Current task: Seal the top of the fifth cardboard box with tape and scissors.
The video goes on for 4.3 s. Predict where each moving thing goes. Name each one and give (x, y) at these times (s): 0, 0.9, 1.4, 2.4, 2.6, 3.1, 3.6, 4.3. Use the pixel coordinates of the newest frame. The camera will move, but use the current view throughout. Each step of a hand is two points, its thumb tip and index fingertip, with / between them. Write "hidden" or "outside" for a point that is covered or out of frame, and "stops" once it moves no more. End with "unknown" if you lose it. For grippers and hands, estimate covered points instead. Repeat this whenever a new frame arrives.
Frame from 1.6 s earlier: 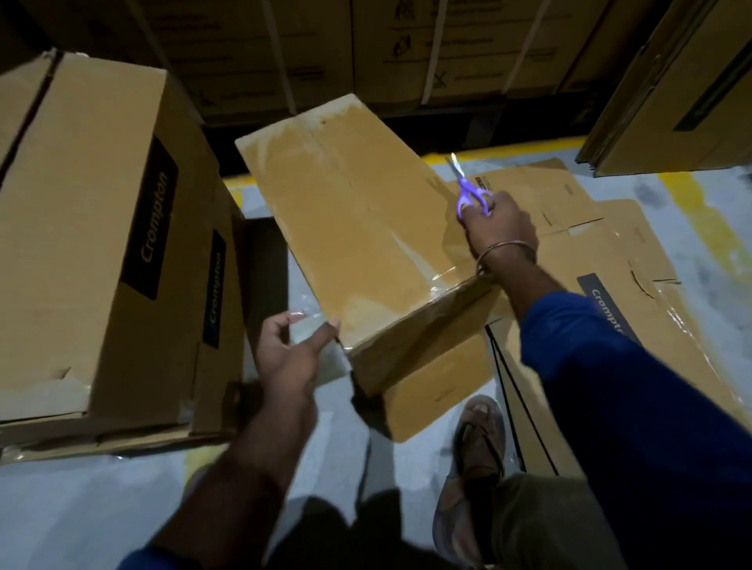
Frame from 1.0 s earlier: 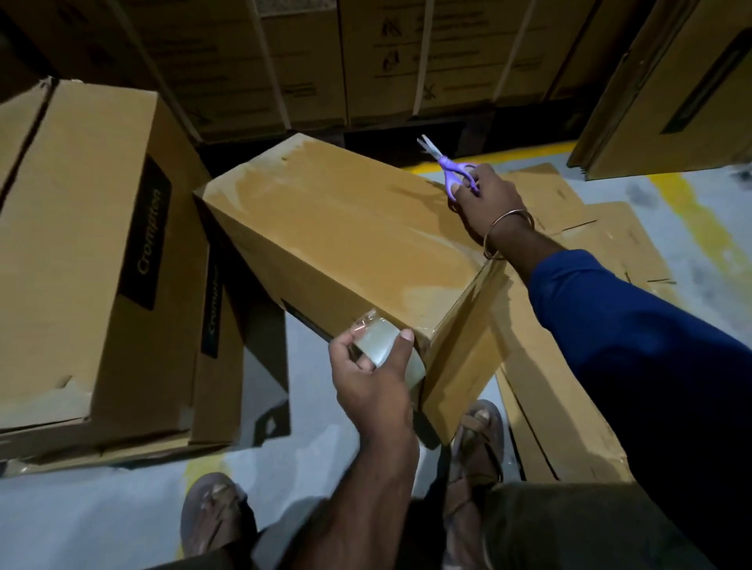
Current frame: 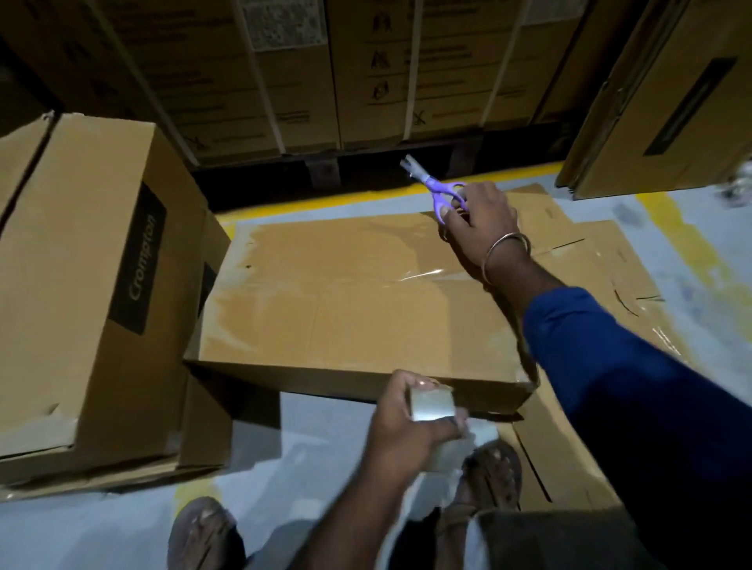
brown Crompton cardboard box: (364, 306) (405, 294) (372, 270) (355, 307) (342, 294) (332, 263) (343, 335) (338, 283)
purple-handled scissors: (437, 188) (360, 340) (466, 224) (436, 273) (402, 249) (374, 269) (388, 331) (392, 262)
roll of clear tape: (437, 421) (299, 195) (264, 232) (209, 385) (226, 385) (247, 380) (234, 448) (260, 361)
left hand: (480, 430)/(441, 399) (326, 228)/(332, 203) (299, 213)/(292, 192) (243, 359)/(226, 342) (253, 359)/(229, 349) (268, 367)/(243, 359) (260, 422)/(241, 416) (283, 341)/(262, 335)
right hand: (446, 210)/(456, 210) (343, 357)/(343, 366) (436, 239)/(433, 256) (423, 302)/(417, 305) (399, 272)/(402, 281) (377, 290)/(385, 300) (394, 351)/(407, 364) (392, 283)/(402, 293)

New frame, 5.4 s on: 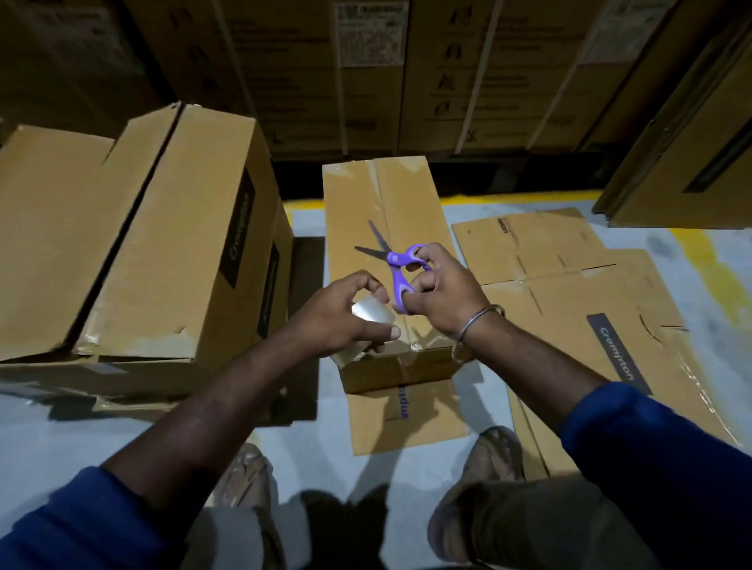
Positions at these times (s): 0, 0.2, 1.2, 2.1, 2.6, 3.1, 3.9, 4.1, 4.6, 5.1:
purple-handled scissors: (397, 261) (424, 252) (533, 306) (522, 309) (335, 438) (315, 398) (319, 388) (317, 390) (361, 364) (373, 298)
roll of clear tape: (364, 323) (362, 324) (270, 376) (277, 387) (274, 381) (274, 379) (274, 379) (274, 379) (274, 349) (229, 363)
left hand: (400, 338)/(382, 305) (386, 329)/(384, 284) (305, 362)/(298, 366) (311, 366)/(302, 369) (306, 372)/(300, 371) (305, 370)/(297, 369) (305, 370)/(299, 367) (303, 371)/(299, 368) (305, 323)/(301, 325) (272, 340)/(271, 342)
right hand: (406, 301)/(409, 266) (429, 294)/(428, 263) (531, 322)/(545, 314) (505, 325)/(515, 327) (315, 437)/(337, 468) (301, 391)/(308, 424) (305, 390)/(313, 412) (303, 391)/(312, 413) (366, 386)/(380, 388) (382, 309)/(394, 299)

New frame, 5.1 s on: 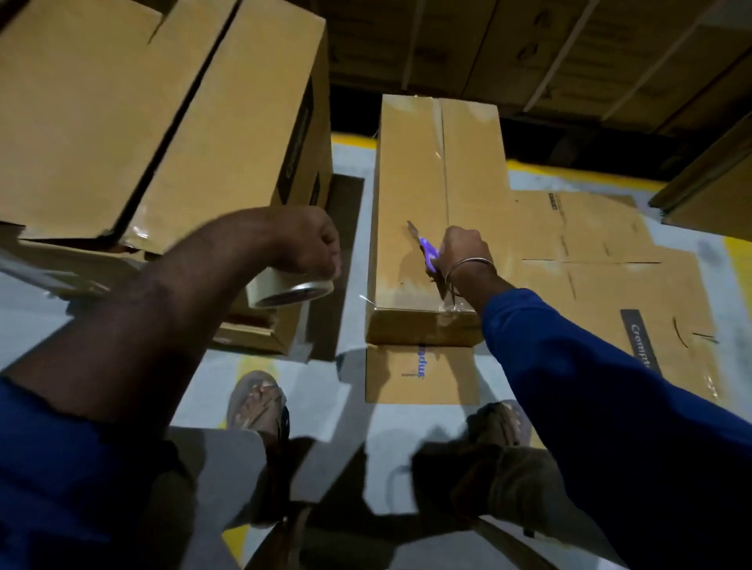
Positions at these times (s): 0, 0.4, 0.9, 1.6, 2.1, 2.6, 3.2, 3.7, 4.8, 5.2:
roll of clear tape: (290, 286) (306, 285) (315, 280) (332, 281) (333, 282) (335, 282) (334, 284) (345, 288) (346, 290) (356, 282)
left hand: (337, 270)/(338, 272) (359, 266)/(356, 267) (365, 264)/(364, 265) (385, 268)/(383, 268) (386, 270)/(383, 271) (389, 270)/(386, 271) (389, 272)/(386, 274) (397, 279)/(394, 279) (395, 280)/(394, 281) (402, 270)/(402, 269)
right hand: (433, 262)/(447, 254) (379, 302)/(381, 298) (381, 318)/(378, 303) (454, 347)/(435, 342) (428, 353)/(417, 352) (388, 335)/(388, 331) (407, 323)/(397, 325) (515, 331)/(507, 331) (537, 278)/(518, 303) (433, 268)/(441, 274)

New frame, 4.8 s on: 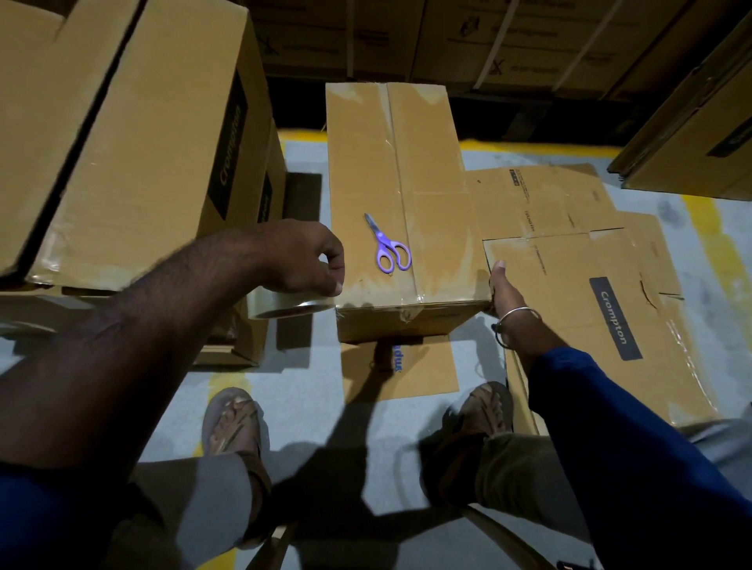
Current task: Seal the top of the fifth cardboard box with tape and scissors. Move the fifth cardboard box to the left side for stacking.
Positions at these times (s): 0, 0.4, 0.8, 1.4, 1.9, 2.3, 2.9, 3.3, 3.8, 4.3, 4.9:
purple-handled scissors: (387, 244) (385, 244) (380, 242) (387, 263) hidden hidden hidden hidden hidden hidden hidden
roll of clear tape: (290, 301) (300, 289) (295, 285) (248, 380) hidden hidden hidden hidden hidden hidden hidden
left hand: (342, 284)/(342, 284) (348, 272)/(348, 271) (348, 265)/(348, 264) (320, 282)/(324, 285) unknown
right hand: (498, 260)/(484, 286) (392, 262)/(402, 267) (383, 254)/(405, 254) (396, 292)/(412, 311) unknown

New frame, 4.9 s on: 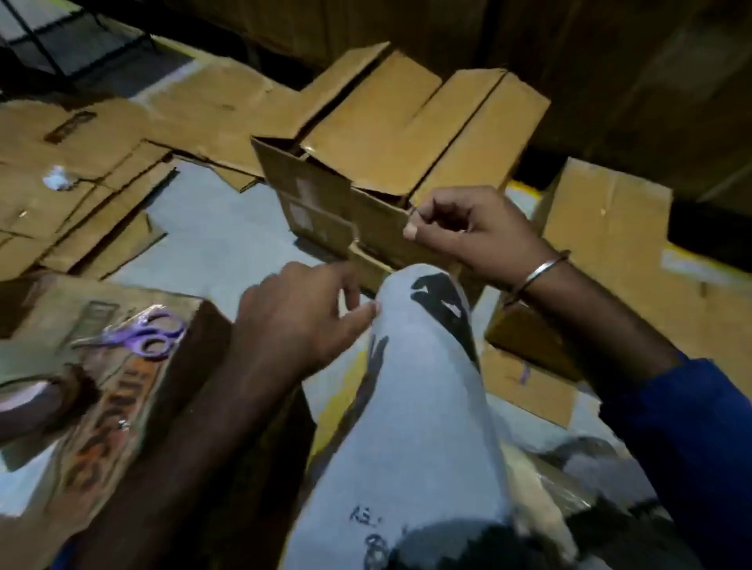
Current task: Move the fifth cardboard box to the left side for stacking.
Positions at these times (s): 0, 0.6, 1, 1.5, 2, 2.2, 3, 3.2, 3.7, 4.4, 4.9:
brown Crompton cardboard box: (599, 253) (599, 253) (606, 260) (687, 262) (669, 277) (617, 277) (654, 262) (663, 255) (651, 285) (608, 275) (588, 281)
left hand: (387, 303)/(351, 305) (571, 291)/(541, 293) (572, 291)/(519, 291) (616, 265)/(589, 272) (543, 308)/(547, 325) (532, 310)/(529, 330) (521, 253)/(523, 255) (573, 201)/(570, 200) (610, 288)/(581, 269) (552, 273)/(560, 270) (507, 263)/(512, 261)
right hand: (406, 227)/(414, 238) (688, 323)/(693, 334) (633, 323)/(639, 345) (748, 255)/outside (607, 265)/(623, 251) (685, 254)/(696, 235) outside outside (601, 322)/(605, 287) (630, 371)/(640, 364) (605, 378)/(608, 367)

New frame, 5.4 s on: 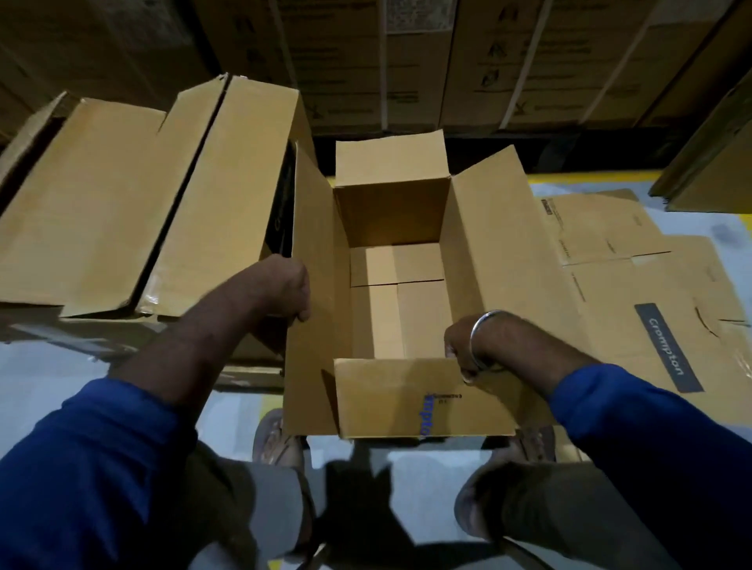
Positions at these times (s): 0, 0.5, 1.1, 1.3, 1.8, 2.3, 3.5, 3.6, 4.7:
brown Crompton cardboard box: (397, 300) (400, 298) (395, 282) (392, 282) (407, 301) (439, 323) (448, 253) (453, 210) outside
left hand: (306, 308)/(305, 314) (299, 308)/(298, 318) (294, 309)/(293, 320) (296, 307)/(298, 320) (342, 309)/(347, 322) (419, 354)/(432, 368) (407, 306)/(369, 285) (398, 271)/(353, 243) outside
right hand: (469, 369)/(460, 361) (424, 318)/(424, 310) (435, 152)/(456, 162) (460, 135)/(458, 152) (480, 249)/(469, 238) (530, 274)/(557, 275) (489, 314)/(521, 299) (494, 286)/(520, 271) outside

